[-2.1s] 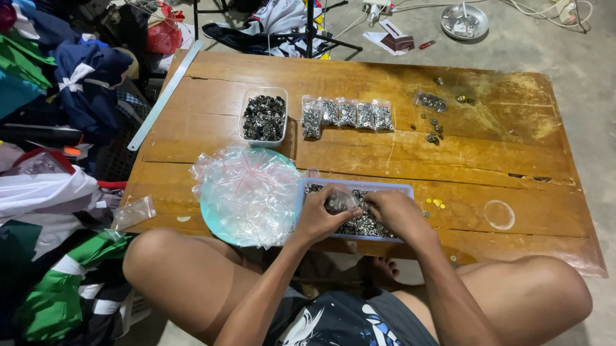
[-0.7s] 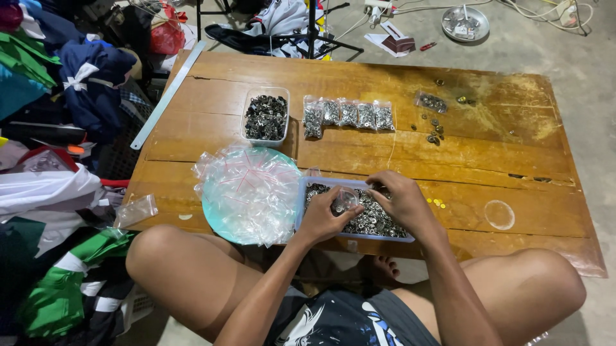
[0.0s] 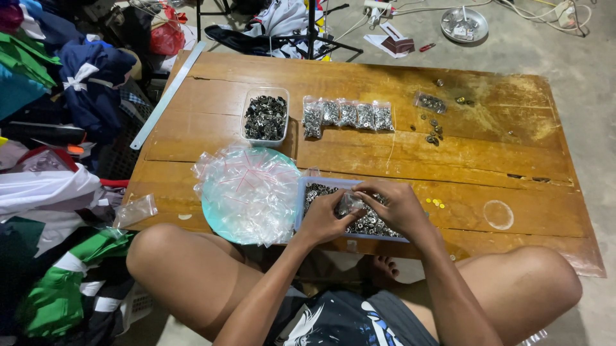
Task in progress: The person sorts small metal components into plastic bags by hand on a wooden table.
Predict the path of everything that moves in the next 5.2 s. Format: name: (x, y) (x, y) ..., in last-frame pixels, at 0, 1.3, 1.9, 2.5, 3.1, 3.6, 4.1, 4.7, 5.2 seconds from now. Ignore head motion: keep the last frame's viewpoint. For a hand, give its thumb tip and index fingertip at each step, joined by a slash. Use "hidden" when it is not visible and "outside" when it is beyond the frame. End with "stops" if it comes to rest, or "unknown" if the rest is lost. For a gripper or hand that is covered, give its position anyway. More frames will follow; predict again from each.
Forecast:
small clear zip bag of silver metal parts: (350, 204) (309, 183) (302, 181) (316, 188) (340, 201) (345, 201) stops
left hand: (360, 214)/(358, 199) (327, 179)/(317, 172) (315, 173)/(313, 171) (337, 184)/(333, 181) (353, 200)/(350, 194) (355, 202)/(352, 196) (355, 206)/(353, 197) (356, 214)/(352, 199) (356, 209)/(348, 202)
right hand: (358, 195)/(352, 189) (347, 211)/(345, 208) (328, 221)/(331, 214) (362, 211)/(360, 208) (367, 212)/(363, 205) (368, 203)/(360, 194) (367, 200)/(357, 192) (355, 205)/(349, 197) (362, 212)/(358, 201)

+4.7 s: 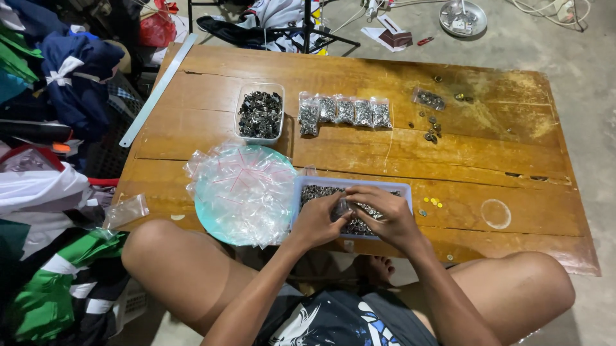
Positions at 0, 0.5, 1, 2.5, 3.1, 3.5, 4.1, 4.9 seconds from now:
right hand: (351, 206)/(345, 198) (359, 212)/(354, 201) (365, 207)/(359, 202) (362, 195)/(355, 190) (365, 212)/(357, 201) (369, 207)/(362, 195) (369, 201)/(362, 191) (359, 202)/(356, 188)

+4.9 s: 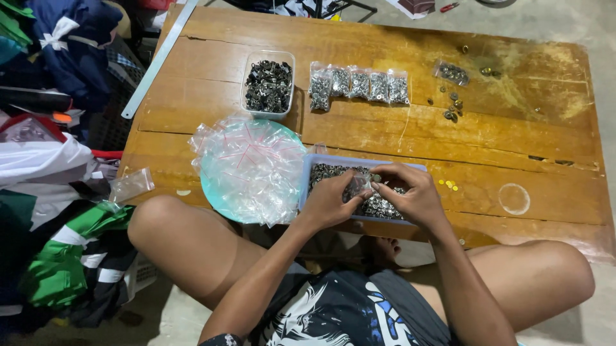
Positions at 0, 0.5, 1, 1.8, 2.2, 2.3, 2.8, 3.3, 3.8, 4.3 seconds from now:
small clear zip bag of silver metal parts: (359, 185) (359, 186) (360, 188) (361, 188) (360, 189) (357, 189) (352, 194) (353, 198) stops
right hand: (373, 184)/(371, 169) (375, 186)/(372, 175) (374, 188)/(370, 177) (376, 193)/(373, 182) (377, 192)/(377, 183) (378, 192)/(378, 177) (369, 192)/(370, 182) (367, 196)/(368, 189) stops

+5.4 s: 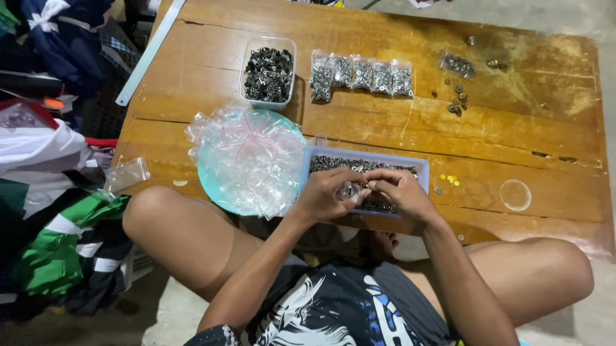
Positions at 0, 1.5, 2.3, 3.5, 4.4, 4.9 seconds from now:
small clear zip bag of silver metal parts: (350, 191) (351, 175) (353, 175) (356, 174) (342, 166) (347, 170)
left hand: (366, 189)/(368, 179) (355, 185)/(357, 168) (355, 180)/(364, 172) (357, 180)/(363, 175) (360, 168)/(360, 162) (367, 177)/(362, 164)
right hand: (369, 182)/(363, 175) (366, 178)/(361, 169) (369, 180)/(358, 163) (371, 183)/(361, 170) (379, 172)/(374, 163) (378, 181)/(369, 173)

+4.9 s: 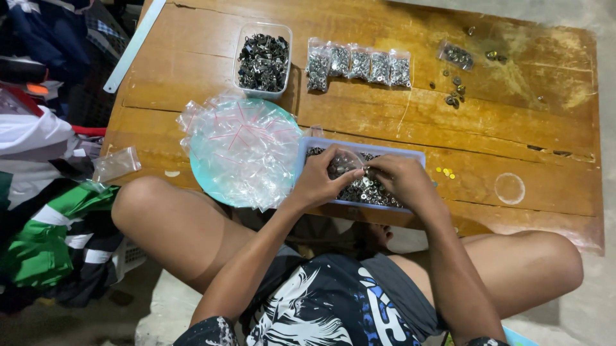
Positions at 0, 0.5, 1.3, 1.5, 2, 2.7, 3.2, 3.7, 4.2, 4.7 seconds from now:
small clear zip bag of silver metal parts: (345, 164) (354, 169) (347, 164) (346, 166) (353, 172) stops
left hand: (364, 172)/(359, 159) (361, 180)/(357, 165) (359, 172)/(355, 152) (363, 171)/(358, 159) (364, 183)/(360, 167) (361, 182)/(367, 162) (361, 180)/(366, 164) (361, 177)/(361, 172) (367, 177)/(368, 172) (368, 184)/(371, 162)
right hand: (375, 175)/(366, 168) (369, 169)/(361, 160) (372, 183)/(366, 173) (376, 182)/(368, 173) (369, 166)/(362, 157) (375, 165)/(367, 154) (369, 177)/(362, 165) stops

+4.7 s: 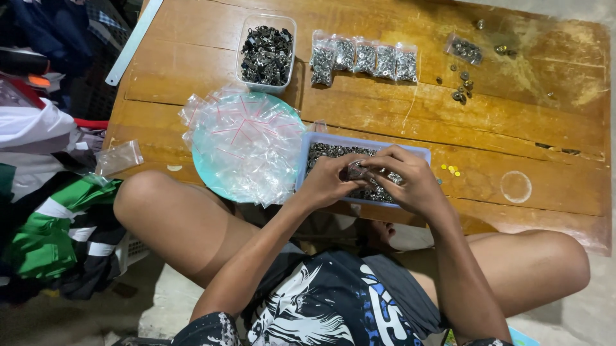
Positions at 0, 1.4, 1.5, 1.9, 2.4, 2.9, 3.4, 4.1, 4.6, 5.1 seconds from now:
small clear zip bag of silver metal parts: (357, 171) (353, 173) (354, 173) (358, 168) (358, 170) (359, 170) (356, 171) (355, 70) (341, 63) (334, 64)
left hand: (371, 180)/(375, 158) (366, 178)/(373, 164) (368, 179)/(374, 165) (364, 176)/(375, 164) (362, 183)/(364, 177) (363, 179)/(365, 175) (369, 178)/(372, 164) (359, 156)/(358, 131) (358, 159)/(360, 131) (366, 162)/(369, 150)
right hand: (372, 174)/(362, 162) (374, 174)/(366, 160) (372, 175)/(366, 162) (371, 171)/(368, 162) (369, 170)/(364, 160) (368, 171)/(364, 161) (365, 170)/(361, 162) (360, 59)/(362, 54) (351, 47)/(351, 37) (381, 123)/(377, 112)

